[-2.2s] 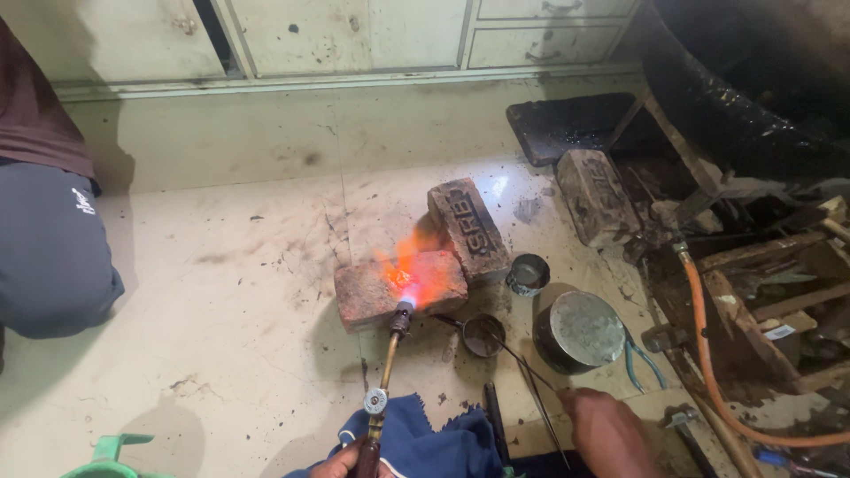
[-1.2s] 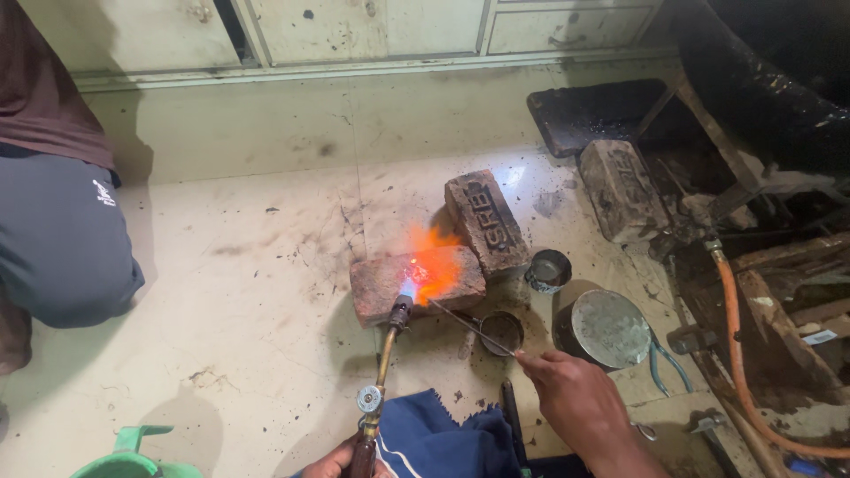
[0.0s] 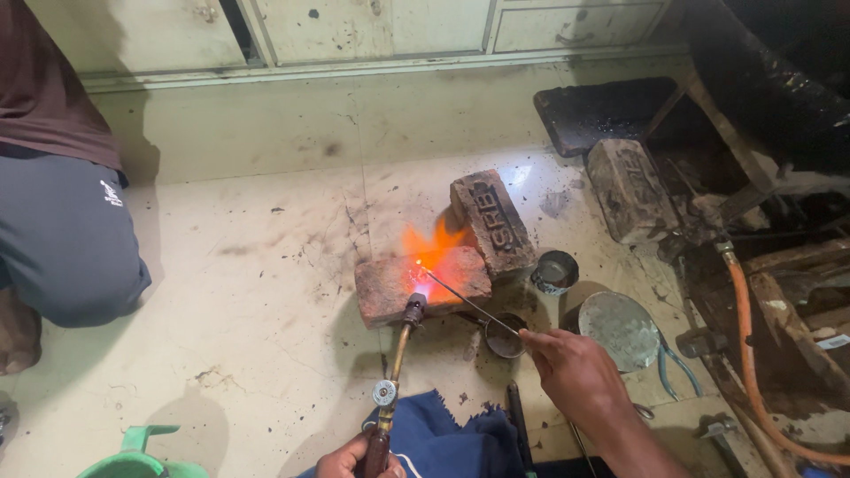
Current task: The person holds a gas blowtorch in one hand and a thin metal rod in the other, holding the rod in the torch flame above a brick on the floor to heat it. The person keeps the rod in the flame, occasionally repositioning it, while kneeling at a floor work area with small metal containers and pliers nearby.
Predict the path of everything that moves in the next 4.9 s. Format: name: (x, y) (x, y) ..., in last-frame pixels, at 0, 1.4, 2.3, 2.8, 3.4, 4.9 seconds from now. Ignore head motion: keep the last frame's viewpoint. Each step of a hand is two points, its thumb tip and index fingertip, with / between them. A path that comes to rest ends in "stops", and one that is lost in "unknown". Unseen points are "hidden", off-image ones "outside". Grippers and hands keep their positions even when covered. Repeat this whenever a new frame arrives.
thin metal rod: (474, 305) (479, 319) (472, 325) (470, 312) (474, 302) (475, 310)
left hand: (395, 460)/(389, 430) (395, 463)/(391, 465) (391, 459)/(387, 433) (392, 458)/(387, 433) (392, 463)/(388, 461) (390, 468)/(386, 463)
right hand: (531, 348)/(522, 333) (532, 360)/(521, 341) (517, 365)/(506, 343) (527, 364)/(515, 343) (542, 357)/(520, 332) (552, 364)/(523, 334)

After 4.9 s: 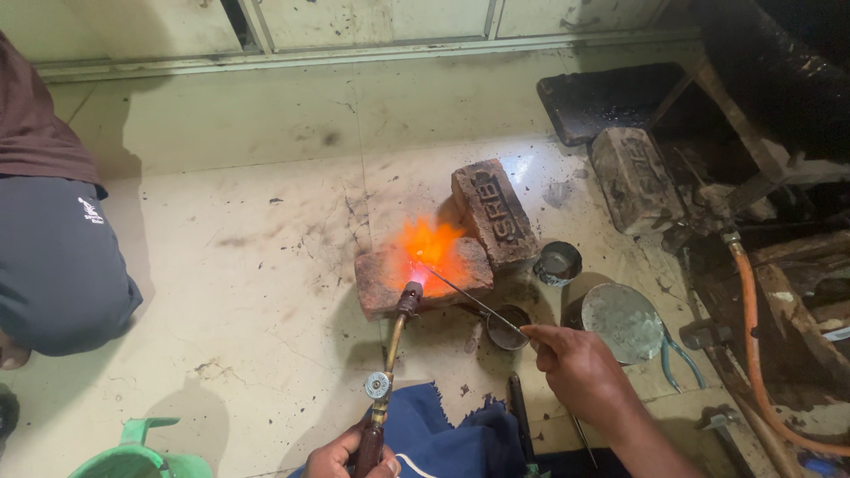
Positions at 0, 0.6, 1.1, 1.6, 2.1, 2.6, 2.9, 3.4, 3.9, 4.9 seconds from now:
right hand: (554, 356)/(525, 326) (549, 351)/(530, 326) (548, 355)/(524, 324) (557, 357)/(538, 332) (546, 350)/(527, 327) (552, 355)/(529, 324) (553, 355)/(529, 323) (553, 351)/(527, 324) (549, 349)/(529, 325) (541, 341)/(529, 322)

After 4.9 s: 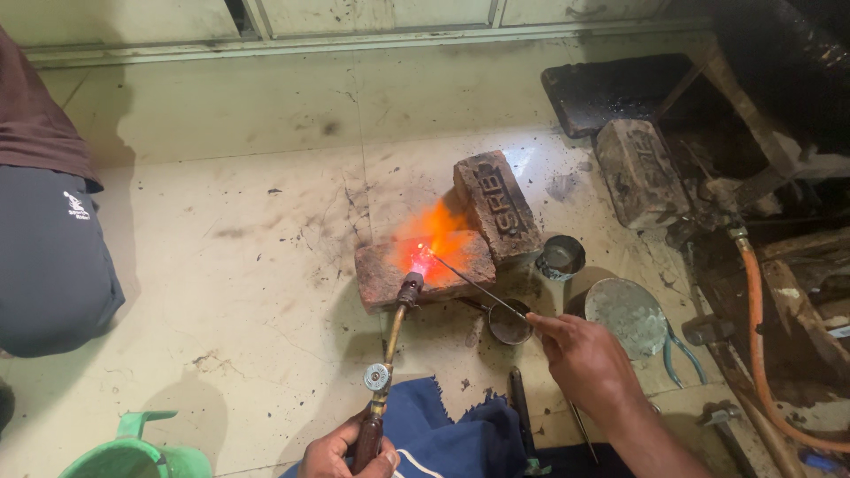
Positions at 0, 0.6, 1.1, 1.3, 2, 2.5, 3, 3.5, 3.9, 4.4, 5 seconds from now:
left hand: (391, 455)/(388, 455) (390, 450)/(390, 428) (389, 458)/(386, 459) stops
right hand: (543, 335)/(531, 316) (546, 326)/(534, 304) (549, 331)/(531, 314) (544, 315)/(534, 302) (566, 332)/(545, 314) (551, 333)/(532, 314) (536, 340)/(518, 316) (531, 337)/(519, 323) (525, 339)/(510, 316) (532, 336)/(519, 320) (536, 336)/(521, 318)

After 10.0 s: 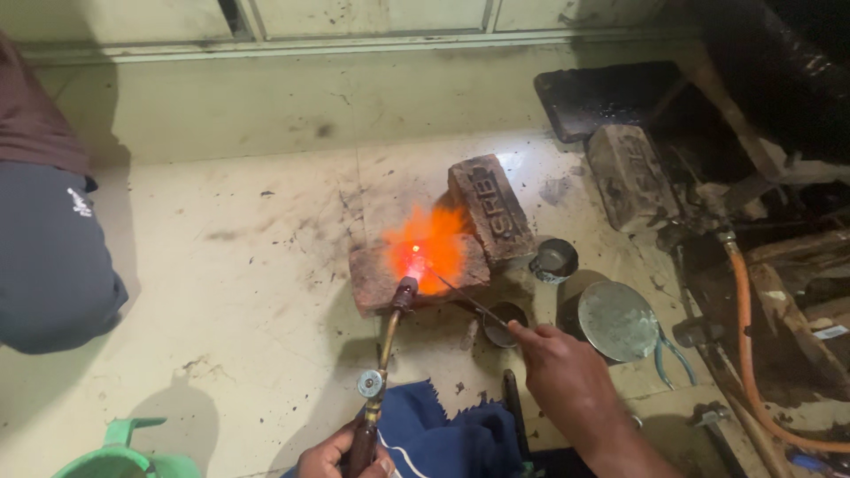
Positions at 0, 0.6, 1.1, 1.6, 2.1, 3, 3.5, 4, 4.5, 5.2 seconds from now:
thin metal rod: (477, 304) (471, 297) (466, 285) (466, 284) (469, 280) (471, 298) (466, 298) (465, 293) (470, 289) (479, 274)
left hand: (384, 457)/(382, 453) (382, 459)/(378, 424) (380, 460)/(378, 455) (384, 456)/(377, 459) (384, 458)/(380, 460) (384, 456)/(381, 431) (383, 459)/(376, 431) (385, 456)/(378, 456) (385, 456)/(378, 454) (390, 457)/(385, 454)
right hand: (522, 343)/(510, 328) (524, 341)/(511, 322) (522, 336)/(509, 311) (525, 333)/(514, 314) (522, 324)/(510, 304) (524, 334)/(509, 313) (523, 341)/(507, 322) (519, 338)/(506, 320) (524, 330)/(512, 311) (543, 308)/(527, 296)

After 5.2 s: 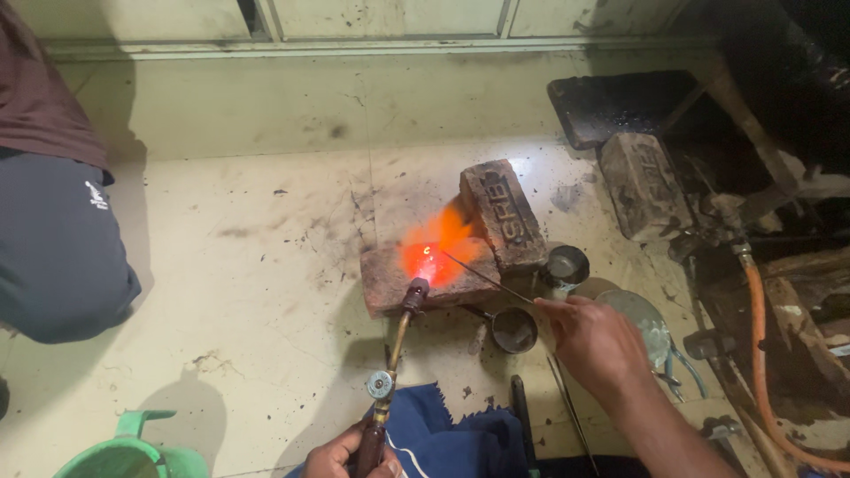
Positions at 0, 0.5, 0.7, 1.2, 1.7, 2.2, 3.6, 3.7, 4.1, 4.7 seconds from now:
thin metal rod: (489, 279) (487, 283) (486, 282) (484, 283) (485, 281) (485, 297) (482, 293) stops
right hand: (553, 314)/(536, 302) (557, 315)/(536, 302) (556, 315)/(537, 303) (556, 313)/(534, 306) (556, 314)/(535, 304) (553, 332)/(536, 320) (548, 328)/(530, 313) (550, 324)/(531, 311) (540, 323)/(526, 314) (543, 320)/(529, 312)

